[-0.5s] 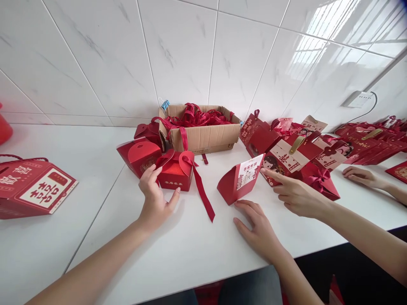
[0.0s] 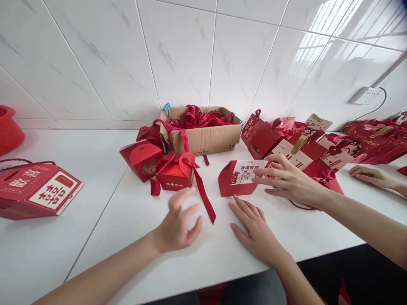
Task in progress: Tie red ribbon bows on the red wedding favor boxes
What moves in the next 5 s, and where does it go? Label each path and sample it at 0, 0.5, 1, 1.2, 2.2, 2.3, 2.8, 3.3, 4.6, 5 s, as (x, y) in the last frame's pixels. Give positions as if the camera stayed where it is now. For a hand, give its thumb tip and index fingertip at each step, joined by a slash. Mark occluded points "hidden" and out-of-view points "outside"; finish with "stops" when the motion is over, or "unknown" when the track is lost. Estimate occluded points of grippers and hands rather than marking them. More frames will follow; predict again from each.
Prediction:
red favor box with white bride-and-groom flap: (240, 178) (240, 178) (240, 178) (256, 174) (241, 182) (239, 182) (242, 180) (243, 174) (245, 182) (246, 182)
left hand: (198, 213)/(201, 202) (233, 188)/(222, 164) (231, 198)/(231, 190) (228, 191)/(227, 181) (244, 169)/(243, 165) (244, 169)/(242, 165) (245, 169)/(245, 168) (245, 170)/(246, 171) (243, 172)/(241, 177) (241, 171)/(240, 180)
right hand: (235, 224)/(228, 204) (234, 224)/(227, 207) (266, 196)/(279, 191) (259, 167)/(263, 158) (244, 177)/(246, 159) (244, 178)/(246, 159) (246, 178)/(250, 158) (247, 179)/(250, 159) (247, 181)/(248, 160) (248, 181)/(247, 160)

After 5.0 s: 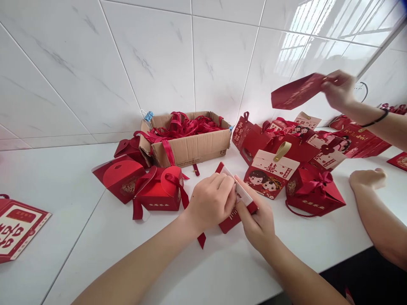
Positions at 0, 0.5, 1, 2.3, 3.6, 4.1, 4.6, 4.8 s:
red favor box with white bride-and-groom flap: (237, 202) (236, 202) (224, 200) (217, 223) hidden hidden (191, 261) (204, 247)
short dark red handle strap: (196, 169) (196, 169) (196, 169) (196, 169) (196, 169) (194, 171) (198, 166) (200, 150)
small gold rivet: hidden hidden (226, 180) (248, 194) hidden hidden hidden (208, 177)
left hand: (231, 187)/(231, 197) (232, 187)/(230, 197) (227, 191)/(219, 196) (202, 209)/(188, 222) unknown
right hand: (240, 198)/(236, 176) (238, 197)/(234, 176) (231, 215)/(227, 182) (248, 196)/(252, 198) (199, 170)/(196, 171) (199, 179)/(195, 179) (199, 168)/(197, 169) (211, 149)/(207, 146)

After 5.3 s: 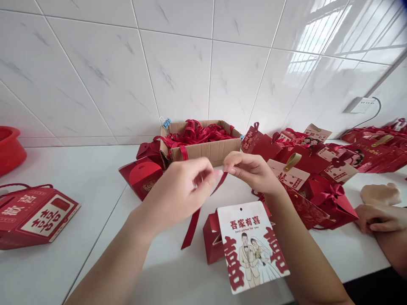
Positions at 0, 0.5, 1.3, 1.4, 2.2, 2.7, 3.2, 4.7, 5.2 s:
red favor box with white bride-and-groom flap: (243, 241) (243, 241) (243, 241) (243, 241) (244, 235) (242, 238) (237, 229) (242, 225) (241, 229)
short dark red handle strap: (220, 181) (220, 192) (227, 170) (235, 163) (245, 188) (241, 189) (244, 188) (259, 189) (249, 186)
left hand: (221, 178)/(209, 191) (217, 174)/(223, 174) (222, 178)/(220, 169) (233, 211)/(226, 188) (218, 241)/(227, 226) (213, 222)/(217, 225) (230, 212)/(230, 204) (236, 212)/(240, 196) (223, 221)/(244, 209)
right hand: (229, 170)/(226, 173) (227, 175)/(226, 177) (237, 161)/(234, 161) (251, 152)/(249, 151) (258, 183)/(247, 181) (248, 183)/(240, 183) (256, 184)/(250, 182) (283, 190)/(280, 189) (274, 182)/(273, 183)

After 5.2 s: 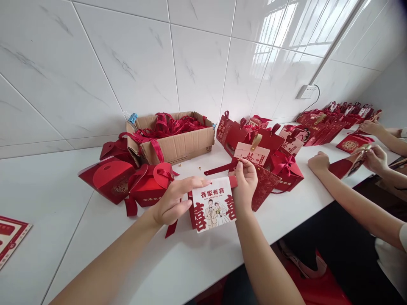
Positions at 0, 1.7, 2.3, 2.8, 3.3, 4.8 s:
red favor box with white bride-and-groom flap: (212, 204) (212, 198) (208, 199) (201, 203) (200, 204) (203, 197)
short dark red handle strap: (219, 169) (217, 168) (213, 186) (209, 203) (207, 203) (202, 182)
left hand: (196, 201)/(213, 187) (207, 184)/(204, 181) (208, 185)/(204, 184) (208, 186)/(204, 185) (208, 188)/(206, 187) (193, 190)/(186, 182)
right hand: (239, 161)/(240, 163) (230, 158)/(229, 157) unknown

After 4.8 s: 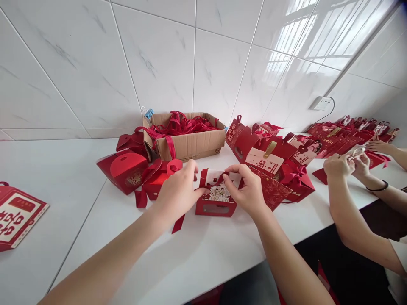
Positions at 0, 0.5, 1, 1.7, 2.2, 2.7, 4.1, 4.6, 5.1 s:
short dark red handle strap: (215, 181) (203, 177) (207, 219) (214, 229) (214, 220) (208, 208) (213, 237) (214, 237) (207, 216)
right hand: (226, 177)/(226, 174) (226, 186)/(231, 181) (229, 208)/(245, 225) (230, 210)/(243, 227) (229, 205)/(242, 220) (229, 204)/(240, 216) (230, 225)/(231, 222) (230, 224)/(231, 219) (230, 215)/(232, 211)

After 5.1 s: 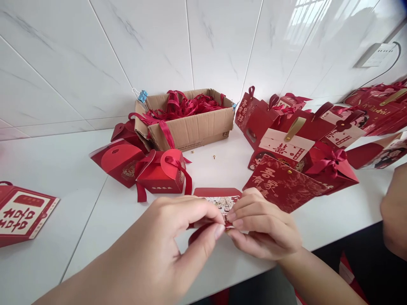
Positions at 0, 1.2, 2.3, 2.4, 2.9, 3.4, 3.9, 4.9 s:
red favor box with white bride-and-groom flap: (216, 206) (216, 200) (214, 212) (214, 213) (217, 216) (217, 217) (214, 216) (364, 209)
short dark red handle strap: (198, 232) (210, 213) (209, 185) (213, 185) (220, 189) (220, 190) (219, 182) outside
left hand: (221, 233)/(224, 235) (219, 212)/(224, 215) (209, 192)/(212, 195) (212, 192)/(215, 196) (215, 195)/(222, 194) (217, 195)/(225, 194) (214, 197)/(219, 180) (187, 188)/(184, 173)
right hand: (232, 230)/(234, 228) (230, 215)/(234, 215) (220, 201)/(223, 192) (219, 203)/(221, 193) (217, 202)/(223, 191) (219, 202)/(231, 197) (219, 215)/(226, 187) (346, 214)/(387, 215)

